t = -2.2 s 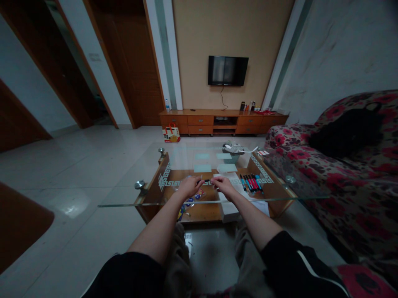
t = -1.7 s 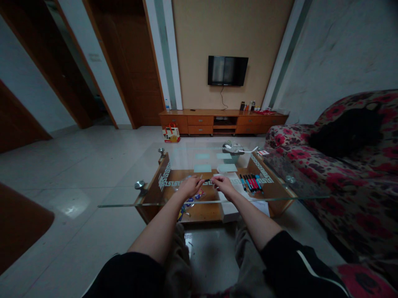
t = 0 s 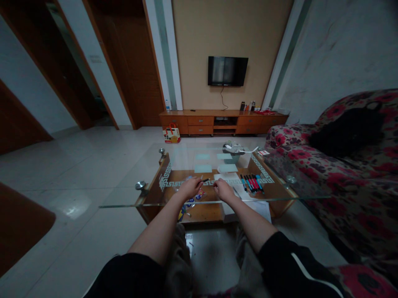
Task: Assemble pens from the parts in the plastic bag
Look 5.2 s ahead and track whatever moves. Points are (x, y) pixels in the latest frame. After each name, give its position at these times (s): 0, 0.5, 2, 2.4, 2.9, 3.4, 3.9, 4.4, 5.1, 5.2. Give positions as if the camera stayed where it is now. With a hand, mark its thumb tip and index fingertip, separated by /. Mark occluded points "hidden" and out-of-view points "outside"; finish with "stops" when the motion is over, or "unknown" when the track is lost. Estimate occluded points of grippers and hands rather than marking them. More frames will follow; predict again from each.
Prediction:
right hand: (216, 187)/(214, 187) (214, 188)/(213, 186) (208, 185)/(207, 185) stops

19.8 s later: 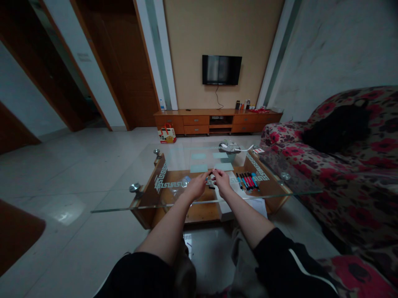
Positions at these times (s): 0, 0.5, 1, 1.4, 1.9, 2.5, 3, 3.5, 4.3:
black pen barrel: (211, 172) (215, 172) (218, 172) (218, 177) (215, 183) (214, 183) hidden hidden (214, 183)
left hand: (206, 183)/(211, 172) (206, 183)/(212, 173) (201, 184)/(207, 176) (197, 185)/(202, 179) (199, 186)/(205, 180) stops

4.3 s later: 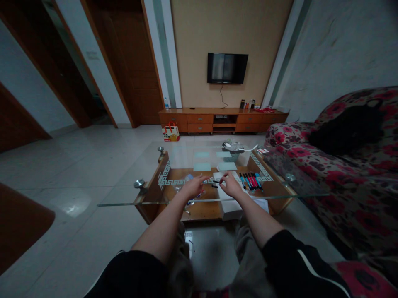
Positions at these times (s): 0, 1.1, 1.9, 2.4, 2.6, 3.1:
left hand: (204, 185)/(210, 178) (201, 183)/(205, 179) (196, 184)/(204, 183) (196, 183)/(202, 183) (194, 182)/(200, 180) (192, 185)/(197, 183)
right hand: (221, 185)/(221, 184) (220, 180)/(218, 180) (222, 189)/(224, 188) (220, 188)/(223, 188) (221, 188)/(223, 187) (231, 186)/(234, 188)

